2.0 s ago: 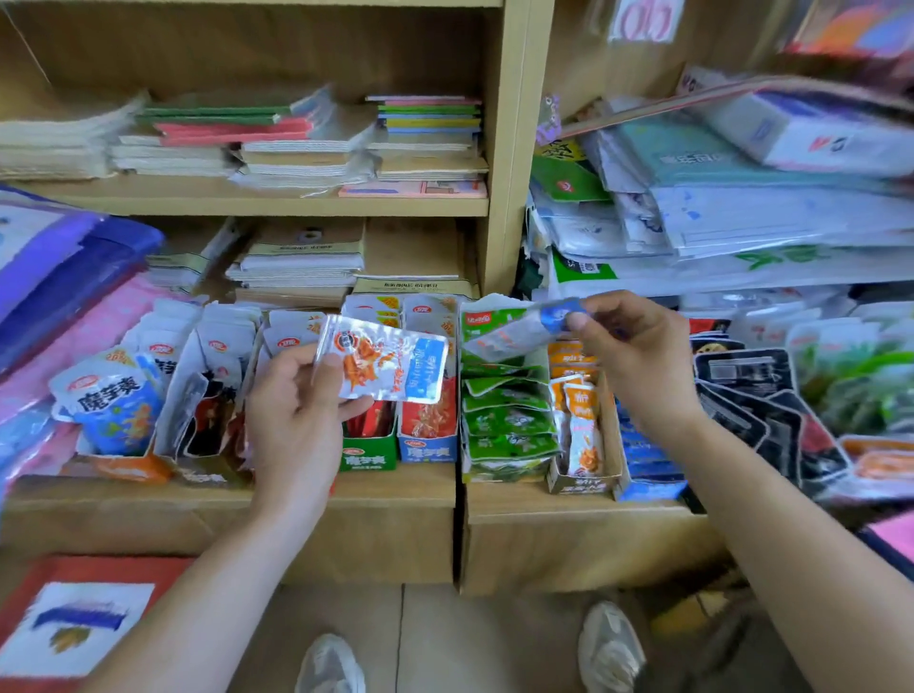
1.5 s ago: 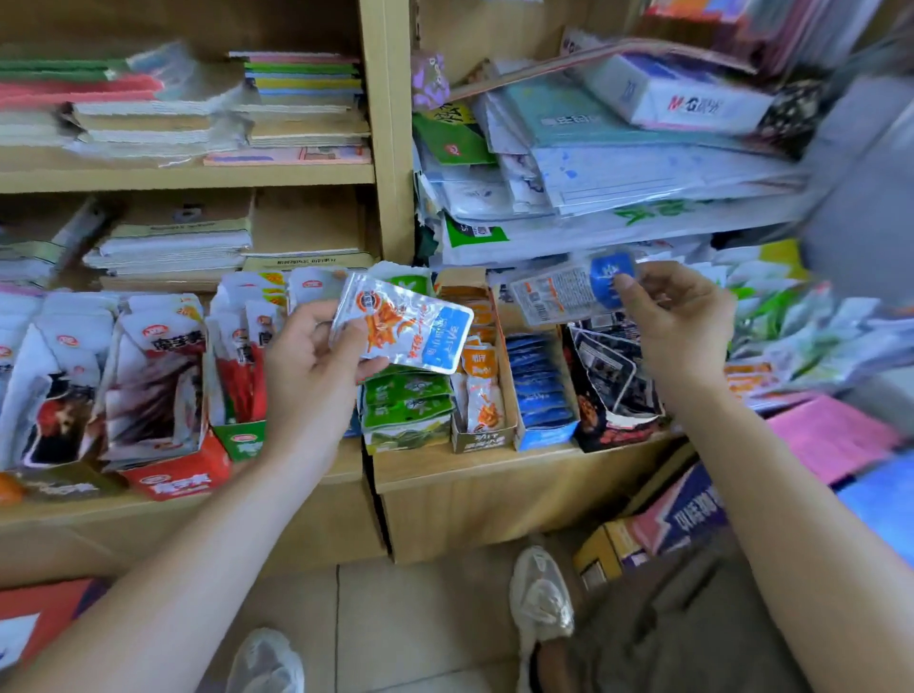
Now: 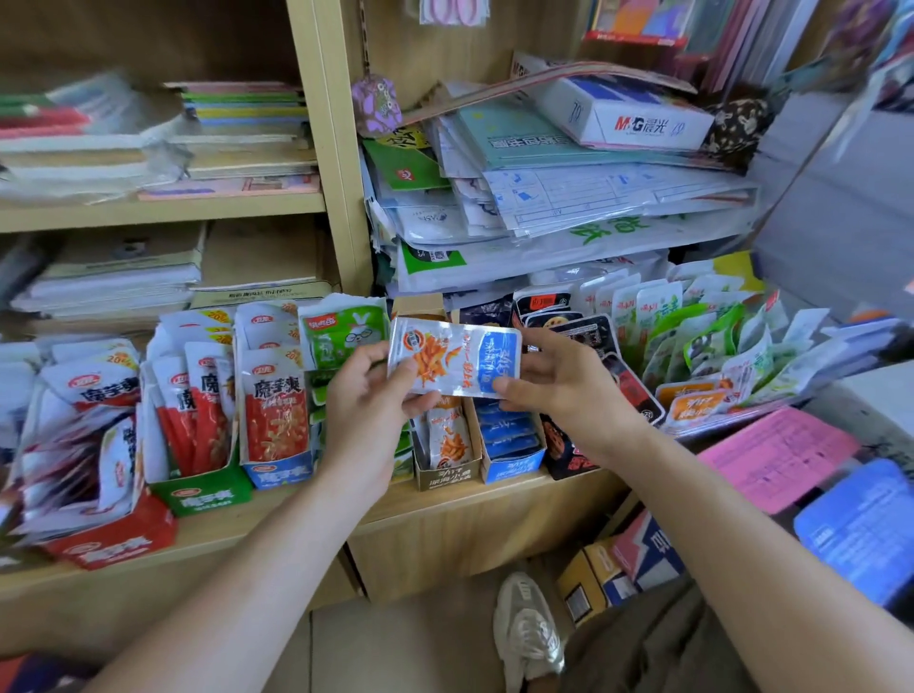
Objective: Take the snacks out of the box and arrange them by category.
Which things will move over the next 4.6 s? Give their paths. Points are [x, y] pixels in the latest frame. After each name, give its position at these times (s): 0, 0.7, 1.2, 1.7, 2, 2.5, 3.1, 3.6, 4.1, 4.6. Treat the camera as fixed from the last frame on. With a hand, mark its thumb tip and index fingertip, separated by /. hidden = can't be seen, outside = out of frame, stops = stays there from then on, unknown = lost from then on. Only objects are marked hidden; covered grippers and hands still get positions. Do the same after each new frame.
blue and white fish snack packet: [454, 359] [520, 305] [479, 350] stops
red konjac snack packet: [274, 407] [274, 407] [274, 407] [274, 407] [274, 407] [257, 446] [245, 471] [241, 393] [273, 359] [312, 348]
left hand: [409, 361]/[406, 349] [431, 442]/[421, 413] [410, 458]/[416, 426] [266, 390]/[260, 338] [281, 397]/[271, 335] [249, 415]/[241, 412] [221, 480]/[224, 474] [214, 361]/[204, 355] [244, 423]/[218, 360] [267, 398]/[261, 378]
right hand: [496, 383]/[501, 344] [554, 301]/[546, 281] [489, 379]/[476, 354] [393, 408]/[395, 347] [328, 457]/[316, 385] [287, 497]/[308, 408] [278, 492]/[277, 419] [249, 430]/[259, 366] [271, 378]/[279, 349] [299, 364]/[295, 348]

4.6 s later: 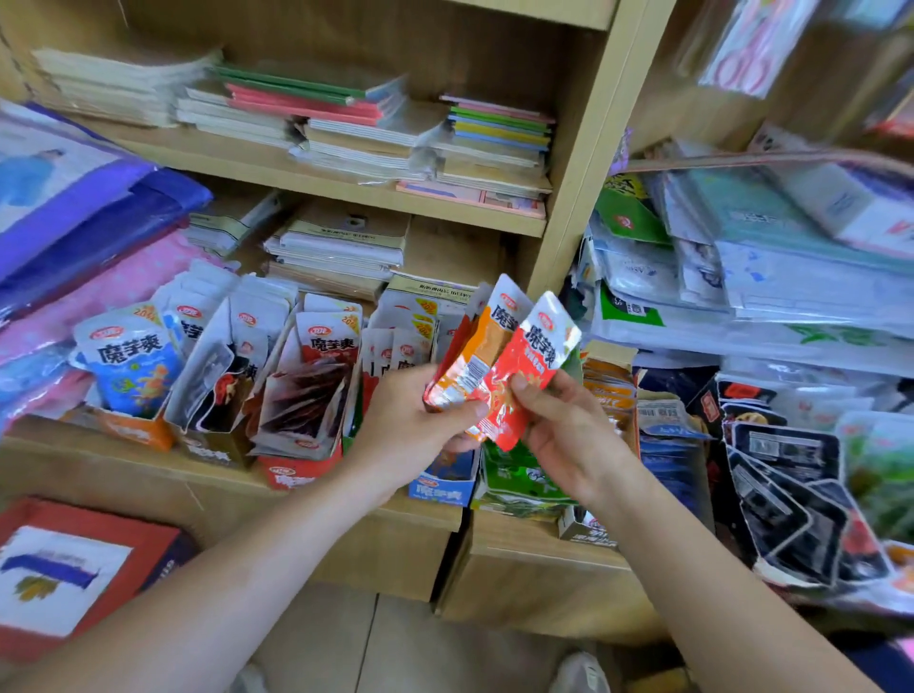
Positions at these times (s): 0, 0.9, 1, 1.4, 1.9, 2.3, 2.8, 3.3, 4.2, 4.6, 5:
red konjac snack packet: [526, 369] [518, 348] [496, 346] [386, 315] [314, 344] hidden hidden hidden hidden hidden hidden
red konjac snack packet: [458, 340] [292, 267] [236, 266] [55, 293] [62, 299] [154, 301] [204, 312] [15, 315] outside outside outside
pair of orange konjac snack packets: [481, 347] [352, 303] [304, 301] [154, 326] [158, 334] [238, 340] [339, 336] [358, 302] [183, 262] [195, 251] [191, 268]
left hand: [482, 404]/[481, 383] [321, 318]/[313, 317] [273, 315]/[262, 314] [107, 344]/[93, 326] [112, 351]/[95, 343] [195, 360]/[181, 346] [192, 339]/[204, 336] [31, 355]/[28, 343] outside outside outside
right hand: [515, 382]/[503, 362] [520, 352]/[509, 347] [501, 350]/[489, 348] [393, 327]/[401, 348] [337, 336]/[339, 339] [296, 322]/[309, 310] [336, 330]/[341, 301] [355, 303]/[364, 283] [166, 260]/[189, 249] [196, 255]/[243, 241] [169, 283]/[235, 265]

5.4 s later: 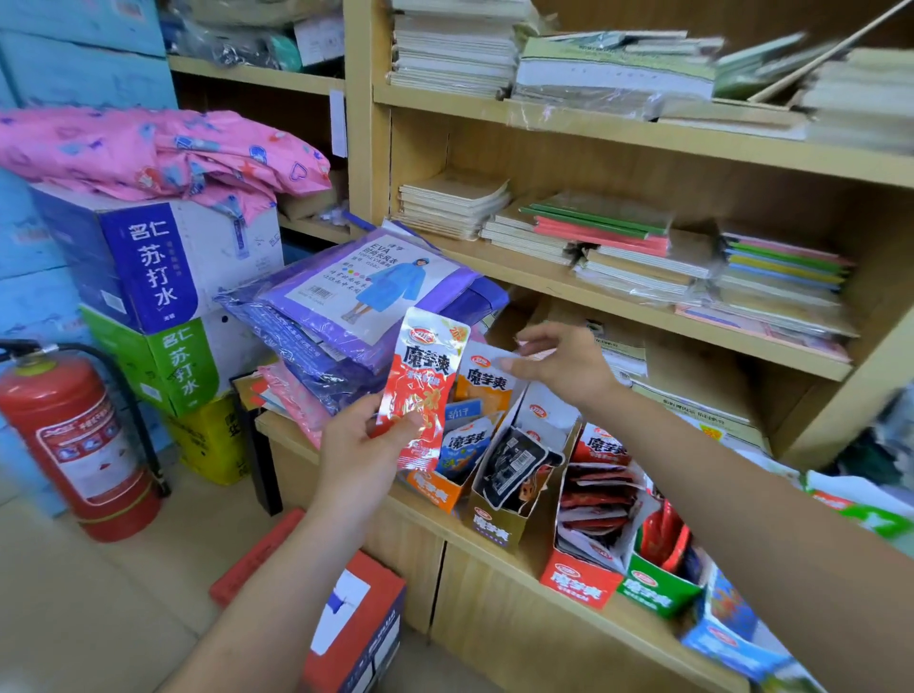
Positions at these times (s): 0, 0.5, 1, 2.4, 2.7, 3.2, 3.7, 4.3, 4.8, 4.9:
red konjac snack packet: [420, 389] [591, 396] [607, 443] hidden hidden hidden hidden hidden hidden hidden
pair of orange konjac snack packets: [483, 386] [483, 386] [483, 386] [483, 386] [475, 417] [467, 432] stops
blue konjac snack packet: [463, 447] hidden hidden [436, 373] [421, 379] [401, 416] [509, 441] [731, 494] [783, 497] [810, 492]
blue konjac snack packet: hidden hidden hidden hidden hidden hidden hidden [656, 512] [666, 509] [628, 473]
blue and white fish snack packet: [463, 413] [463, 413] [487, 431] hidden hidden hidden [472, 476] [692, 485] [703, 483] [658, 453]
left hand: [417, 416]/[420, 407] [546, 452]/[545, 435] [469, 443]/[470, 422] [404, 355]/[388, 396] [387, 358]/[371, 401] [370, 387]/[367, 402] [486, 416]/[484, 410] [682, 531]/[676, 483] [687, 524]/[679, 481] [645, 491]/[638, 457]
right hand: [499, 362]/[517, 344] [609, 385]/[607, 369] [616, 448]/[612, 438] [561, 474]/[568, 424] [500, 417]/[497, 383] [473, 407]/[472, 368] [515, 491]/[521, 422] [721, 516]/[691, 491] [783, 513]/[766, 508] [796, 509]/[790, 498]

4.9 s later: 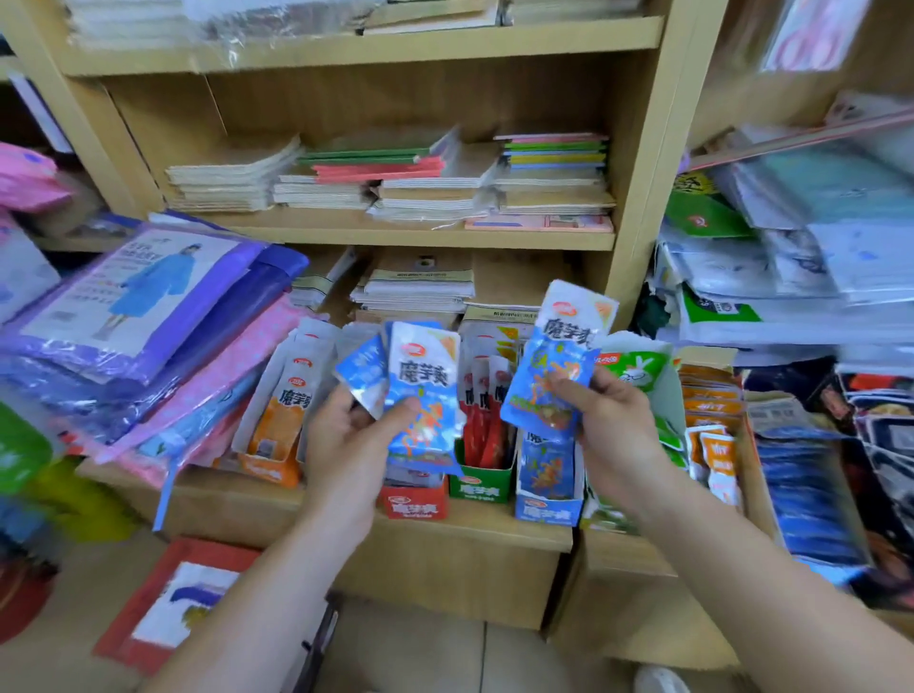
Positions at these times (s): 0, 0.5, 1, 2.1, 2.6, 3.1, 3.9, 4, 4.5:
blue konjac snack packet: [558, 360] [566, 379] [552, 459] hidden hidden hidden hidden hidden hidden
blue konjac snack packet: [421, 396] [377, 394] [481, 421] [552, 444] stops
blue and white fish snack packet: hidden hidden hidden [528, 412] [810, 356] [786, 396] [830, 456] [837, 467] hidden
blue and white fish snack packet: [367, 376] [320, 379] [427, 390] [471, 397] [627, 417] [702, 401] [775, 387] [808, 416] [798, 423]
left hand: [417, 409]/[404, 380] [371, 408]/[356, 380] [468, 434]/[458, 399] [505, 418]/[492, 384] [631, 401]/[645, 401] [703, 392]/[697, 361] [760, 384]/[775, 371] [788, 401]/[798, 383] [790, 498]/[814, 451]
right hand: [550, 378]/[547, 370] [563, 386]/[574, 384] [527, 416]/[525, 392] [550, 409]/[555, 403] [842, 362]/[856, 365] [813, 409]/[785, 373] [839, 492]/[827, 432] [884, 483]/[877, 436] [828, 527]/[815, 461]

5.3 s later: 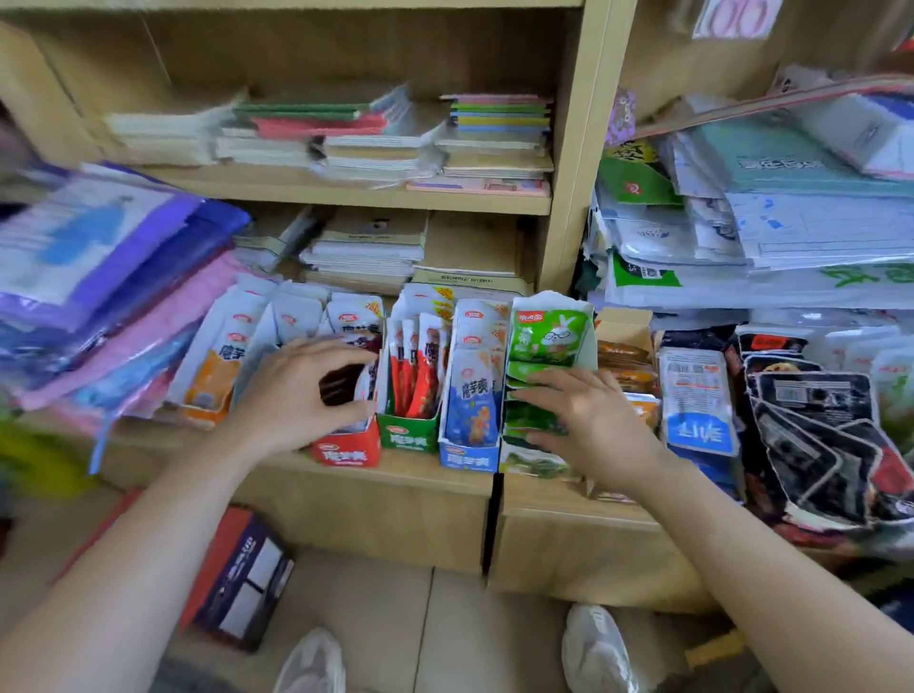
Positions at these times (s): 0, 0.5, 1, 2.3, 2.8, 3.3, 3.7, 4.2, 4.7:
black lotus root snack packet: hidden hidden hidden [243, 329] [361, 293] [410, 303] [406, 327] [440, 296] [426, 299]
black lotus root snack packet: hidden hidden hidden hidden [301, 349] [261, 313] [355, 371] [382, 323] [370, 326]
left hand: [379, 408]/[375, 355] [369, 418]/[349, 373] [298, 366]/[308, 365] [179, 338]/[184, 338] [265, 332]/[261, 342] [217, 316]/[204, 320] [323, 352]/[310, 368] [269, 366]/[276, 327] [295, 351]/[300, 335]
right hand: [531, 446]/[518, 397] [510, 417]/[506, 375] [374, 438]/[349, 362] [316, 368]/[337, 308] [387, 305]/[395, 308] [427, 296]/[420, 293] [385, 355]/[382, 334] [416, 304]/[419, 293] [402, 307]/[403, 297]

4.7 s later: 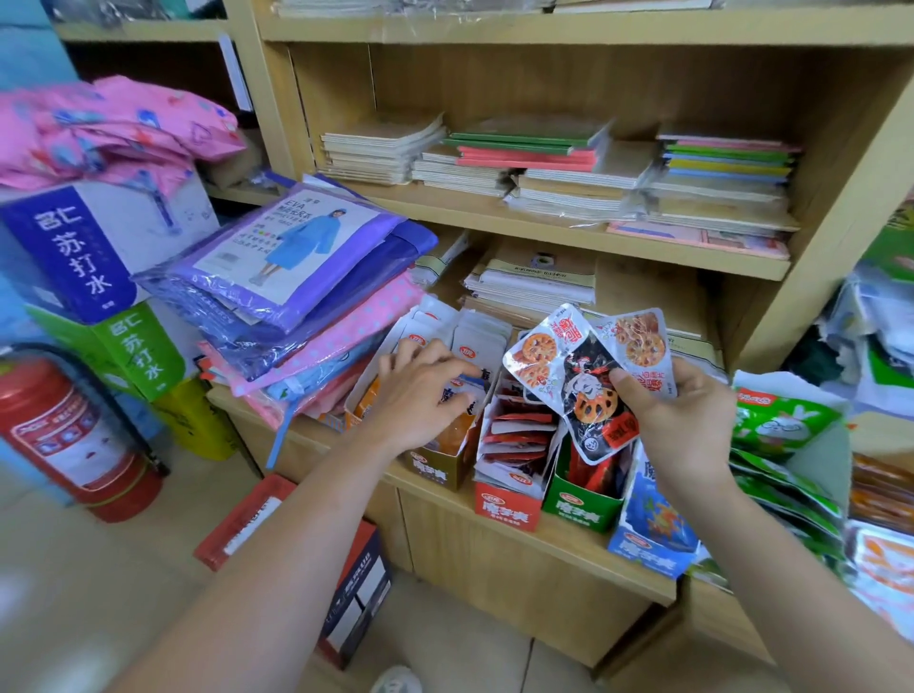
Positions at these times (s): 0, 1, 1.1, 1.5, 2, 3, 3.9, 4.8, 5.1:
black lotus root snack packet: [634, 360] [609, 366] [608, 365] [606, 363] [603, 363] outside outside outside outside
black lotus root snack packet: [574, 381] [548, 387] [551, 386] [548, 384] [543, 384] [785, 448] outside outside outside
orange konjac snack packet: [457, 417] [412, 432] [415, 420] [362, 329] [388, 371] [451, 392] hidden hidden hidden
left hand: [476, 387]/[480, 369] [402, 418]/[407, 416] [396, 391]/[397, 391] [319, 328]/[312, 327] [392, 352]/[387, 309] [727, 426]/[733, 437] outside outside outside
right hand: [616, 367]/[624, 358] [592, 369]/[596, 375] [591, 368]/[598, 371] [590, 365]/[597, 368] [586, 368]/[590, 371] outside outside outside outside

